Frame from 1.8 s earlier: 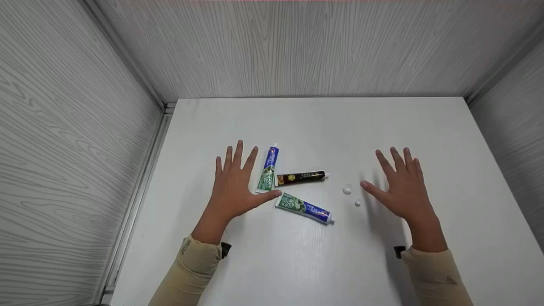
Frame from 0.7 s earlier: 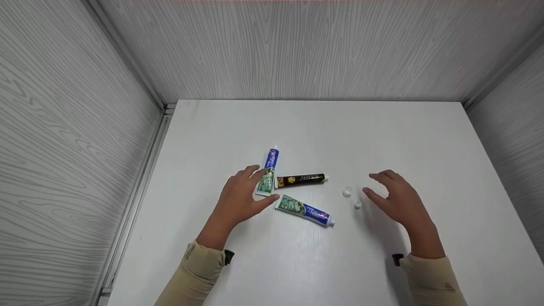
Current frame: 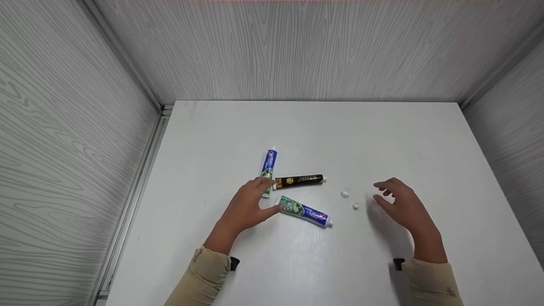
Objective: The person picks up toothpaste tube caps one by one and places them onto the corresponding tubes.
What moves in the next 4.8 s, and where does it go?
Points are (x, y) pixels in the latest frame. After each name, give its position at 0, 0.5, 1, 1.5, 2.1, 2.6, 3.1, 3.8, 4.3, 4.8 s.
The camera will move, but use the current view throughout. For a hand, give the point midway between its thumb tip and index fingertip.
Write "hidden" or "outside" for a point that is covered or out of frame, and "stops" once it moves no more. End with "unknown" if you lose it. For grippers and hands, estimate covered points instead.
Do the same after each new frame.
small white cap: hidden (376, 198) (376, 198) (376, 198) (376, 198) (375, 198) (374, 199) (366, 200) (362, 198) (355, 198)
left hand: (276, 190) (285, 198) (297, 202) (305, 206) (311, 210) (311, 213) (310, 212) (311, 211) (310, 205) (311, 203)
right hand: (370, 188) (377, 192) (375, 194) (373, 195) (371, 195) (370, 195) (369, 196) (362, 197) (357, 196) (349, 196)

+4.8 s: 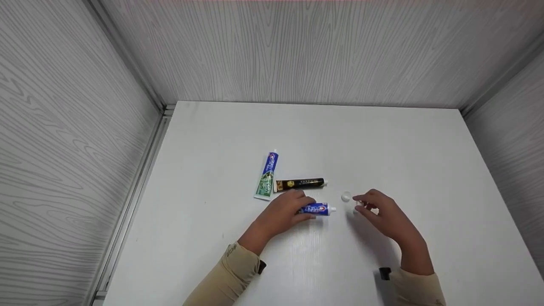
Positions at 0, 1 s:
small white cap: (356, 203) (345, 208)
right hand: (350, 200) (341, 207)

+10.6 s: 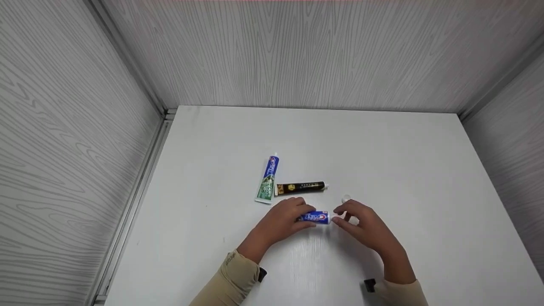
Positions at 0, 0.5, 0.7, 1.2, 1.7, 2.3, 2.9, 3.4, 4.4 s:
small white cap: (334, 217) (335, 219) (334, 219) (336, 220) (334, 222) (329, 223) (325, 224) stops
left hand: (312, 215) (313, 215) (313, 215) (313, 216) (311, 217) (306, 217) (303, 216) (303, 213) (307, 199)
right hand: (329, 214) (330, 217) (330, 217) (329, 218) (330, 220) (336, 217) (345, 213) (353, 208) (357, 209)

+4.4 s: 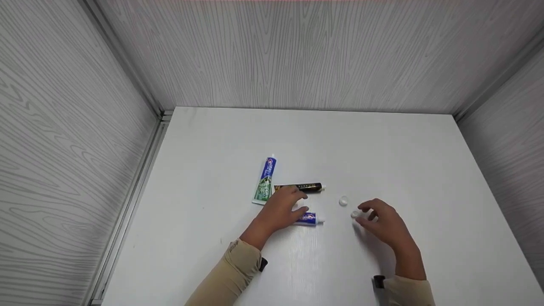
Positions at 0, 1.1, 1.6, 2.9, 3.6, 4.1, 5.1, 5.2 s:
black toothpaste tube: (301, 188) (301, 188) (306, 187) (309, 188) (309, 189) (310, 195) (314, 207) (315, 207)
small white cap: (354, 214) (354, 214) (355, 213) (356, 214) (355, 212) (350, 209) (342, 209) (341, 209)
left hand: (304, 200) (307, 183) (307, 181) (307, 186) (308, 185) (310, 192) (314, 202) (315, 203)
right hand: (354, 210) (350, 211) (348, 211) (351, 212) (349, 209) (344, 207) (338, 208) (337, 208)

